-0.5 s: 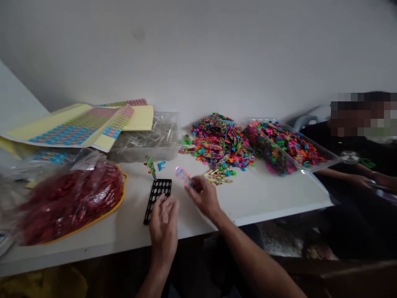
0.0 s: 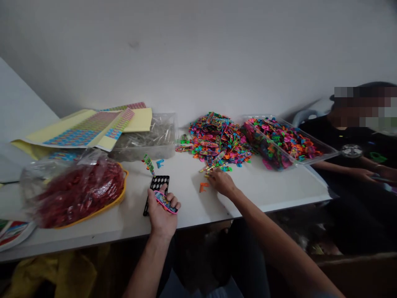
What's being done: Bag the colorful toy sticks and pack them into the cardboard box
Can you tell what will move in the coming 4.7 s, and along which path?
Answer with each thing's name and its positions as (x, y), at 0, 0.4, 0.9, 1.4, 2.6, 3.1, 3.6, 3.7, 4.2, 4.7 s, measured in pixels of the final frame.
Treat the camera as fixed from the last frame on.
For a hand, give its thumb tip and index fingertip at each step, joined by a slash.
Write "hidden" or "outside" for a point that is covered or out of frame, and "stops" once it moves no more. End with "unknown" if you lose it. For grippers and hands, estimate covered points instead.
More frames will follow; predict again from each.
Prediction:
pink and blue plastic toy: (165, 203) (159, 209) (159, 216) (161, 221) (162, 161) (151, 161) stops
thin candy-filled stick: (211, 172) (214, 180) (180, 220) (176, 223) (159, 171) (155, 171) hidden hidden hidden hidden
red-orange plastic toy: hidden hidden hidden hidden (179, 149) (179, 149) (181, 148) (183, 147) (177, 198) (170, 211)
left hand: (152, 188)/(167, 189) (152, 192)/(157, 197) (147, 198)/(151, 205) (144, 199)/(152, 206) (164, 198)/(156, 188) (163, 199)/(156, 188) (164, 198)/(155, 188) (161, 199)/(154, 189) (181, 188)/(185, 187) (160, 190)/(162, 197)
right hand: (211, 176)/(209, 175) (213, 179)/(213, 174) (184, 226)/(181, 218) (183, 230)/(180, 223) (156, 173)/(157, 174) (154, 175)/(156, 177) (187, 149)/(185, 143) (188, 148)/(187, 146) (184, 205)/(182, 215) (221, 177)/(220, 179)

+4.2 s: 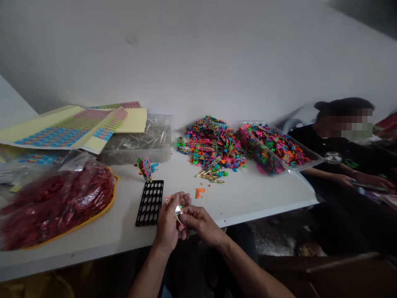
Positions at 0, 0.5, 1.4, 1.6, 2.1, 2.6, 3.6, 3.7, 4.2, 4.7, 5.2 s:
red-orange plastic toy: (176, 208) (167, 223) (159, 229) (159, 230) (159, 232) (150, 240) (156, 165) (151, 166) stops
thin candy-filled stick: hidden (214, 177) (177, 235) (175, 235) (173, 236) (165, 237) (154, 175) (153, 177) (153, 176) (153, 176) hidden
blue plastic toy: hidden hidden hidden hidden hidden hidden hidden hidden hidden (187, 145) (180, 194)
left hand: (179, 196)/(183, 194) (156, 198)/(158, 207) (141, 205)/(144, 215) (141, 206)/(144, 216) (136, 209)/(143, 216) (132, 205)/(145, 219) (158, 207)/(151, 195) (158, 207)/(152, 195) (159, 207)/(152, 195) (156, 209)/(152, 197) (191, 194)/(183, 186)
right hand: (182, 216)/(179, 226) (218, 183)/(217, 185) (179, 239)/(175, 230) (177, 240)/(174, 232) (177, 243)/(173, 235) (169, 243)/(161, 236) (153, 178)/(152, 178) (152, 179)/(150, 178) (167, 166)/(166, 162) (185, 151)/(184, 151) (189, 209)/(182, 199)

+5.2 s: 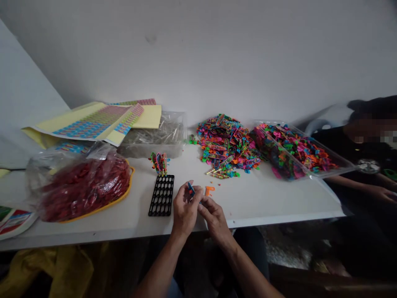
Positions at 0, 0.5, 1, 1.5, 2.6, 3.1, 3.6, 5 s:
blue plastic toy: (191, 190) (179, 214) (175, 210) (168, 208) (167, 217) (166, 199) (182, 159) (169, 161)
thin candy-filled stick: hidden (220, 177) (209, 170) (186, 208) (177, 225) (175, 191) (173, 170) hidden
left hand: (202, 191)/(194, 182) (167, 186)/(169, 197) (161, 189)/(165, 196) (152, 191)/(156, 198) (147, 187)/(154, 199) (165, 189)/(170, 202) (171, 198)/(165, 187) (172, 199)/(165, 187)
right hand: (199, 205)/(193, 196) (222, 181)/(219, 176) (217, 177)/(214, 172) (197, 212)/(196, 206) (185, 231)/(183, 229) (178, 225)/(174, 225) (169, 172)/(171, 172) (201, 156)/(207, 152)

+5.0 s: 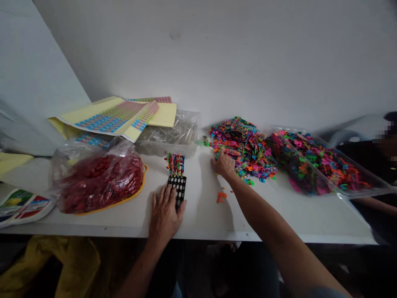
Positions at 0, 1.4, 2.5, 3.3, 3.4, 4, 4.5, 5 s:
green and blue plastic toy: (218, 156) (190, 229) (176, 233) (175, 235) (177, 222) (198, 166) (186, 163) (188, 164)
thin candy-filled stick: hidden (235, 177) (194, 236) (191, 252) (185, 247) (190, 174) (184, 174) hidden
left hand: (183, 202)/(176, 189) (181, 204)/(184, 210) (167, 208)/(169, 212) (173, 197)/(184, 204) (172, 193)/(188, 193) (178, 205)/(173, 195) stops
right hand: (214, 159)/(220, 155) (238, 187)/(237, 185) (199, 248)/(196, 241) (189, 252)/(186, 261) (185, 245)/(186, 247) (187, 175)/(188, 177) (182, 176)/(184, 176) (221, 173)/(219, 174)

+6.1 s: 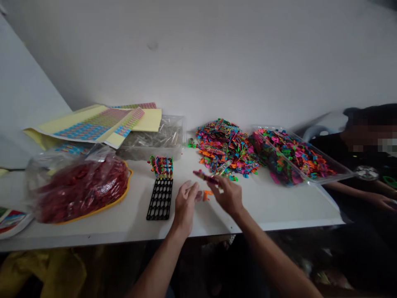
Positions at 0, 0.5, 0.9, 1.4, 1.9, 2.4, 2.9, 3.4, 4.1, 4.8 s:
pink and blue plastic toy: (206, 177) (161, 229) (176, 275) (177, 243) (155, 240) (155, 242) (153, 242) (153, 243) (133, 215) (164, 171)
thin candy-filled stick: hidden hidden (195, 242) (192, 260) (187, 251) (182, 243) (172, 244) (173, 247) (150, 242) (160, 183)
left hand: (197, 185)/(194, 182) (151, 197)/(175, 203) (188, 222)/(203, 253) (169, 210)/(176, 219) (146, 215)/(150, 222) (147, 215)/(149, 225) (144, 218)/(148, 227) (147, 220)/(149, 228) (132, 199)/(143, 199) (159, 211)/(158, 201)
right hand: (210, 183)/(211, 177) (214, 225)/(209, 229) (187, 250)/(185, 254) (194, 230)/(189, 249) (203, 231)/(193, 246) (193, 226)/(186, 237) (181, 244)/(174, 248) (181, 252)/(174, 252) (148, 243)/(152, 242) (155, 183)/(157, 184)

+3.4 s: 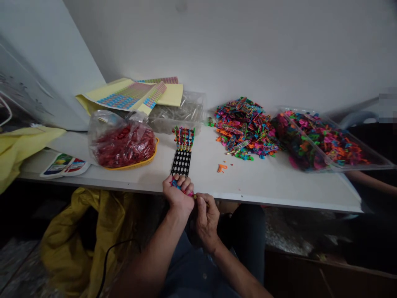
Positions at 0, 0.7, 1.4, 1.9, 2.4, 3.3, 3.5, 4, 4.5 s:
pink and blue plastic toy: (182, 188) (169, 164) (187, 140) (180, 142) (179, 140) (176, 136) (176, 136) hidden hidden
thin candy-filled stick: (195, 196) (178, 189) (182, 152) hidden hidden hidden hidden hidden hidden
pink and green plastic toy: hidden hidden hidden hidden hidden (230, 133) (236, 141) (194, 175) (188, 178)
left hand: (174, 175)/(176, 181) (164, 155)/(172, 158) (182, 172)/(180, 165) (182, 172)/(179, 166) (181, 173)/(179, 166) (182, 173)/(180, 166) (187, 171)/(184, 163) (198, 161)/(199, 168) (176, 159)/(200, 167)
right hand: (201, 200)/(195, 200) (178, 187)/(179, 190) (177, 151)/(179, 153) (176, 152)/(178, 151) (176, 152)/(177, 152) (225, 139)/(224, 141) (226, 145)/(225, 148) (226, 164)/(222, 163) (225, 148)/(223, 147)

